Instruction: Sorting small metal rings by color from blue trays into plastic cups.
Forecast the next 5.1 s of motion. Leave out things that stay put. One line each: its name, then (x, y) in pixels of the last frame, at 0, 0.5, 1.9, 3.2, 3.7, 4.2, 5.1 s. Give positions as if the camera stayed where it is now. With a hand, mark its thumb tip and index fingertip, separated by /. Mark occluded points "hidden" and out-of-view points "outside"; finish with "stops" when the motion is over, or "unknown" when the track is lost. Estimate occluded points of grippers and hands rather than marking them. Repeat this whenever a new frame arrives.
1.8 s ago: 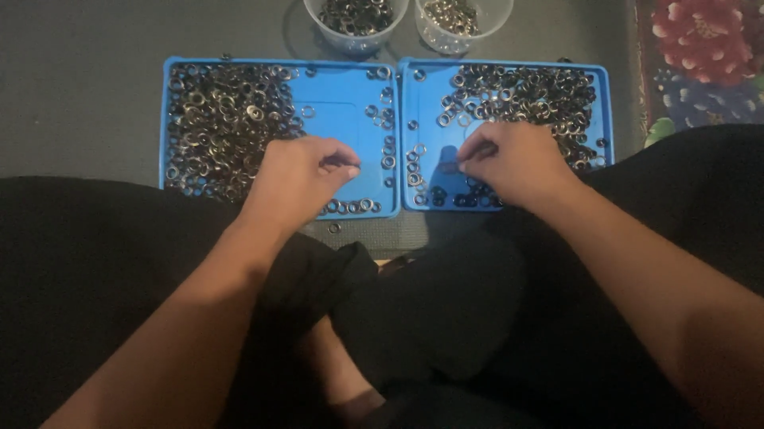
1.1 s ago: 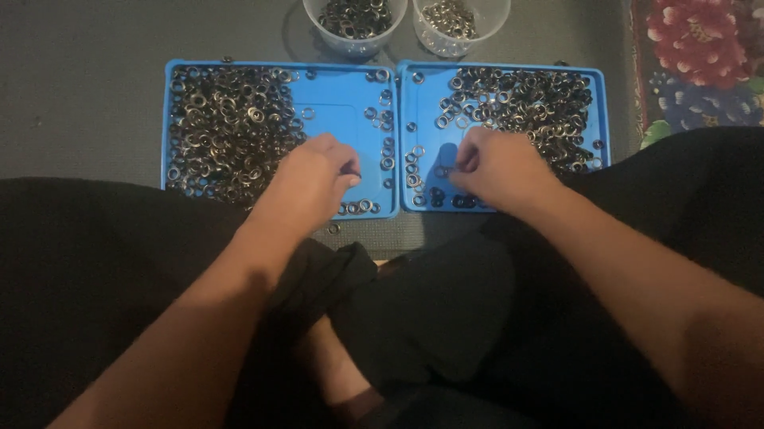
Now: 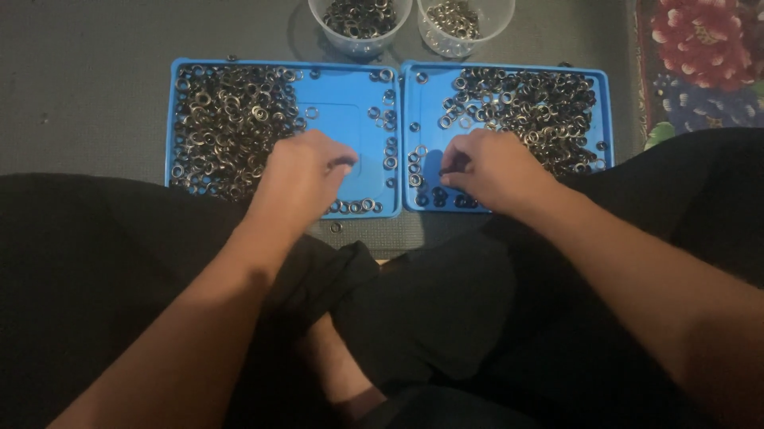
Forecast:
small silver rings: (444, 174) (483, 158) (466, 171) (454, 172) (481, 42) hidden hidden
small silver rings: (351, 164) (357, 172) hidden (367, 169) (356, 155) (390, 122) outside
left hand: (345, 163)/(355, 152) (354, 172)/(356, 175) (309, 118)/(303, 111) (358, 172)/(363, 166) (346, 163)/(346, 158) (388, 130)/(383, 127) outside
right hand: (450, 181)/(446, 168) (492, 161)/(492, 150) (468, 173)/(473, 163) (469, 176)/(464, 168) (492, 51)/(494, 33) (516, 107)/(507, 93) (515, 143)/(504, 131)

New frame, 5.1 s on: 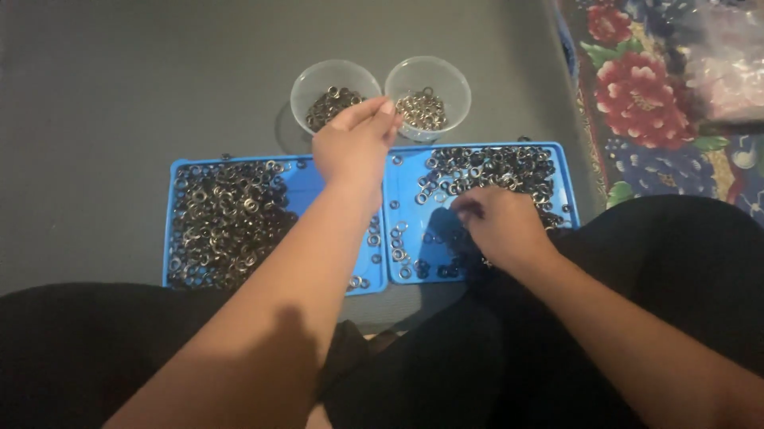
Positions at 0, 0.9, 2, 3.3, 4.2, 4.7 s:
pile of mixed metal rings: (501, 181) (485, 191) (478, 193) (486, 190) (492, 187) (491, 186)
left hand: (391, 107)/(384, 102) (245, 207)/(240, 198) (329, 229)/(327, 207) (349, 245)/(326, 198) (353, 230)/(313, 176) (335, 227)/(284, 181)
right hand: (465, 219)/(455, 208) (472, 206)/(464, 189) (447, 206)/(436, 181) (410, 223)/(438, 177) (399, 225)/(435, 172) (422, 214)/(463, 173)

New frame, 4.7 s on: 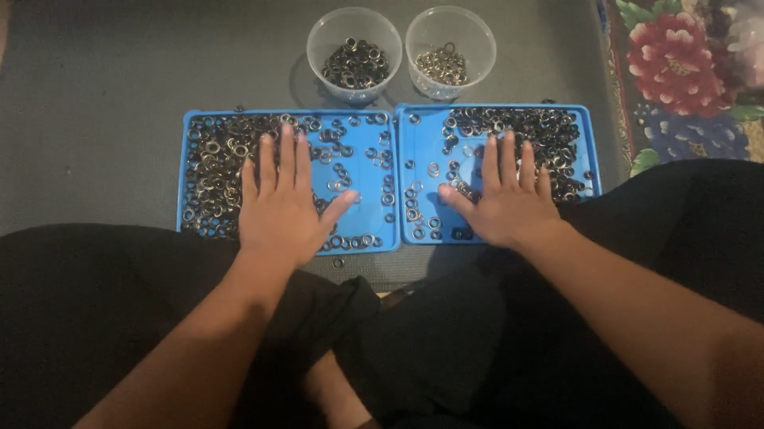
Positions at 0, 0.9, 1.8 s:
left hand: (353, 190)/(301, 141) (322, 170)/(314, 136) (323, 175)/(317, 162)
right hand: (445, 181)/(490, 140) (430, 186)/(450, 141) (465, 167)/(458, 146)

